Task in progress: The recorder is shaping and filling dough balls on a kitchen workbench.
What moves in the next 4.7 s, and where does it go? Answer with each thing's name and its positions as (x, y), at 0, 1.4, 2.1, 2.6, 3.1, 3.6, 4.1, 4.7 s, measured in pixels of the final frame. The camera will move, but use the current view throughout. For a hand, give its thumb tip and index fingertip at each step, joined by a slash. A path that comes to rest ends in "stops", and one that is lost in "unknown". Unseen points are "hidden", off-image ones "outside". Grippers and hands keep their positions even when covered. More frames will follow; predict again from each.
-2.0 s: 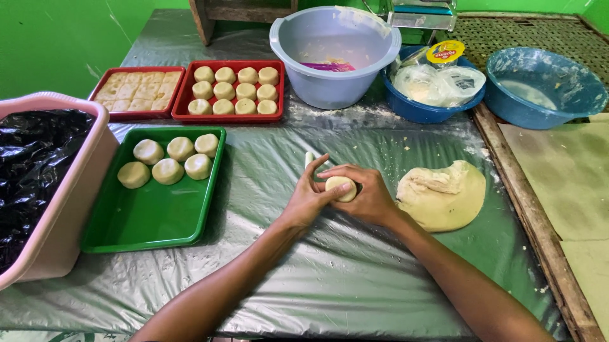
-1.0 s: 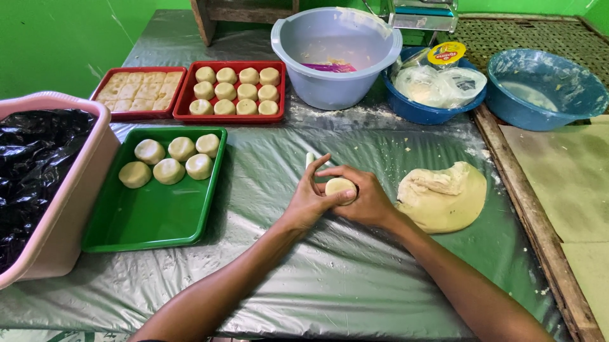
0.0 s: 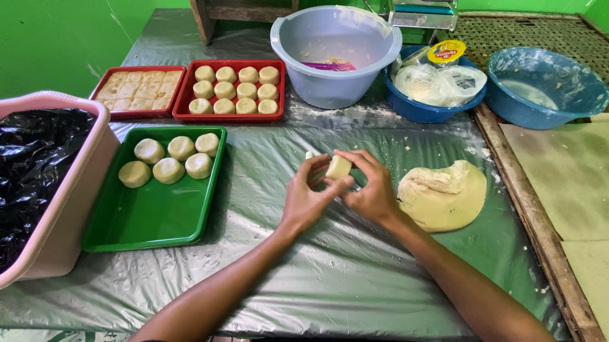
flattened round dough ball: (339, 168) (340, 195) (340, 189) (336, 189) (333, 185) (358, 151) (325, 179) (150, 208)
left hand: (351, 185)/(327, 158) (351, 199)/(346, 193) (347, 196)/(344, 189) (343, 191)/(340, 190) (341, 179)/(339, 182) (343, 174)/(365, 194) (330, 247)/(340, 252) (318, 275)/(326, 272)
right hand: (340, 176)/(335, 153) (319, 206)/(316, 182) (321, 207)/(321, 183) (319, 208)/(318, 177) (321, 210)/(319, 168) (347, 157)/(346, 133) (309, 196)/(291, 168) (125, 223)/(124, 210)

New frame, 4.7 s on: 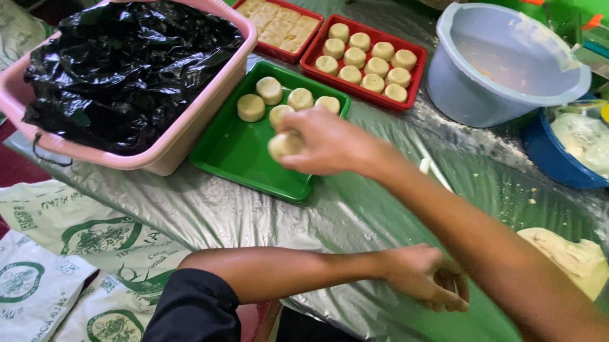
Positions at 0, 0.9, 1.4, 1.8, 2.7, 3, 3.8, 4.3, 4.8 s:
flattened round dough ball: (285, 147) (262, 131) stops
left hand: (457, 309)/(454, 306) (452, 304)/(461, 295) (512, 336)/(514, 340) outside outside outside outside outside outside
right hand: (290, 158)/(288, 144) (275, 144)/(269, 122) (436, 222)/(435, 219) outside outside outside outside outside outside

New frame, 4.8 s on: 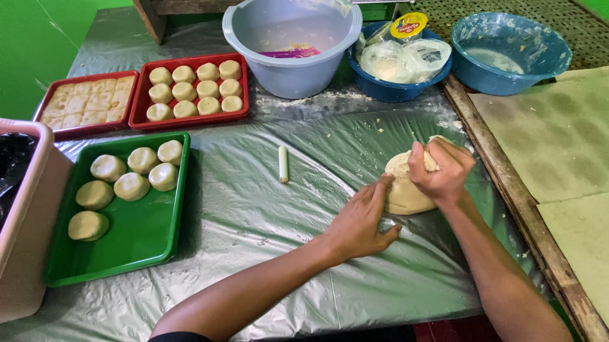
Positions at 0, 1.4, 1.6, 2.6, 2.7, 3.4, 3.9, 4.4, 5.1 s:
small piece of dough: (431, 158) (431, 177) (434, 177) (412, 162) (408, 165) (381, 160) (349, 173) (354, 180) (352, 178)
left hand: (395, 229)/(392, 178) (384, 182)/(380, 172) (385, 183)/(381, 171) (371, 167)/(392, 177) (373, 166)/(397, 181) (349, 146)/(379, 163) (362, 154)/(366, 149) (389, 185)/(372, 160) (371, 176)/(368, 157)
right hand: (419, 139)/(426, 164) (434, 148)/(430, 169) (438, 147)/(432, 169) (448, 153)/(411, 148) (440, 157)/(410, 149) (395, 166)/(388, 143) (377, 180)/(380, 149) (401, 189)/(398, 168) (388, 189)/(379, 168)

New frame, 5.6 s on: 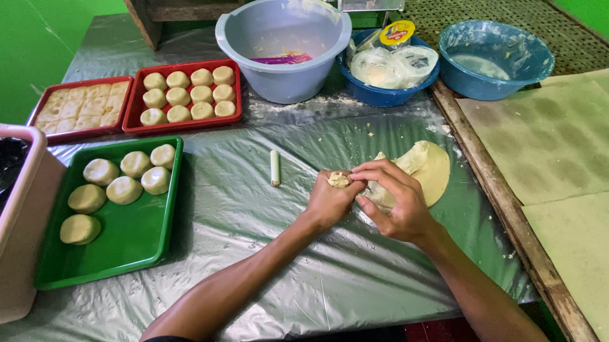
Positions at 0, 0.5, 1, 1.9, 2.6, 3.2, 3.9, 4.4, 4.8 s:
small piece of dough: (338, 181) (350, 180) (310, 188) (283, 185) (283, 173) (286, 182) (282, 171) (284, 190) (290, 184)
left hand: (365, 183)/(352, 193) (339, 145)/(370, 155) (269, 165)/(316, 167) (303, 172)/(300, 194) (305, 174)/(298, 168) (286, 166)/(295, 182) (274, 166)/(277, 158) (285, 175)/(297, 175) (300, 168)/(301, 182)
right hand: (356, 197)/(352, 179) (334, 186)/(337, 161) (294, 161)/(303, 195) (307, 165)/(291, 156) (289, 202)/(280, 160) (285, 202)/(281, 164) (283, 190)/(285, 161) (287, 189)/(285, 182) (298, 174)/(294, 164)

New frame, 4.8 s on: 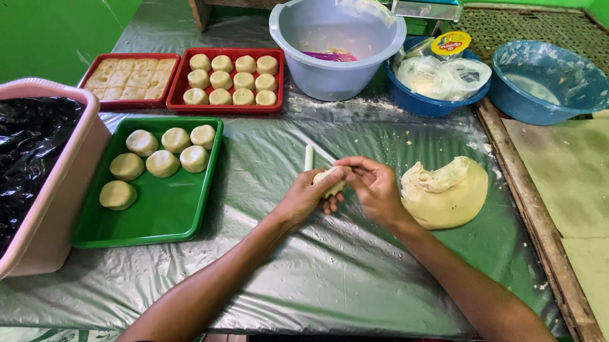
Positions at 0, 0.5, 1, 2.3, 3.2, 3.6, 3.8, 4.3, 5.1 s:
small piece of dough: (329, 182) (332, 180) (332, 187) (322, 192) (324, 179) (324, 183) (327, 184) (334, 187) (317, 185)
left hand: (340, 168)/(339, 183) (334, 167)/(337, 182) (342, 173)/(343, 188) (329, 182)/(341, 176) (345, 182)/(336, 175) (343, 179)/(337, 181) (343, 176)/(343, 175) (321, 163)/(344, 163) (335, 168)/(335, 193)
right hand: (340, 174)/(336, 163) (335, 187)/(334, 162) (337, 187)/(338, 179) (412, 176)/(405, 179) (406, 170)/(420, 163) (334, 194)/(331, 173) (326, 202)/(324, 165) (325, 204)/(328, 172) (339, 186)/(333, 158)

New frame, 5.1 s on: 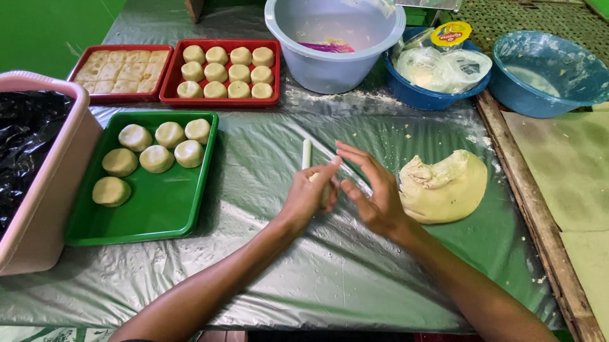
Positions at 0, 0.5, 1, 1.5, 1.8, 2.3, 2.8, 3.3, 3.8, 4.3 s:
small piece of dough: (317, 179) (340, 185) (371, 195) (387, 197) (365, 194) (364, 188) (363, 180) (369, 183) (375, 187) (382, 190)
left hand: (336, 162)/(335, 188) (318, 138)/(363, 156) (352, 160)/(376, 133) (413, 237)/(385, 125) (375, 193)/(360, 112) (414, 277)/(408, 172) (382, 182)/(345, 108) (370, 171)/(354, 104) (429, 284)/(425, 175) (392, 192)/(365, 126)
right hand: (340, 180)/(334, 151) (337, 186)/(335, 178) (390, 164)/(380, 112) (390, 200)/(397, 114) (377, 158)/(341, 144) (420, 146)/(386, 112) (429, 166)/(363, 129) (371, 180)/(337, 159) (421, 167)/(386, 126) (461, 163)/(410, 108)

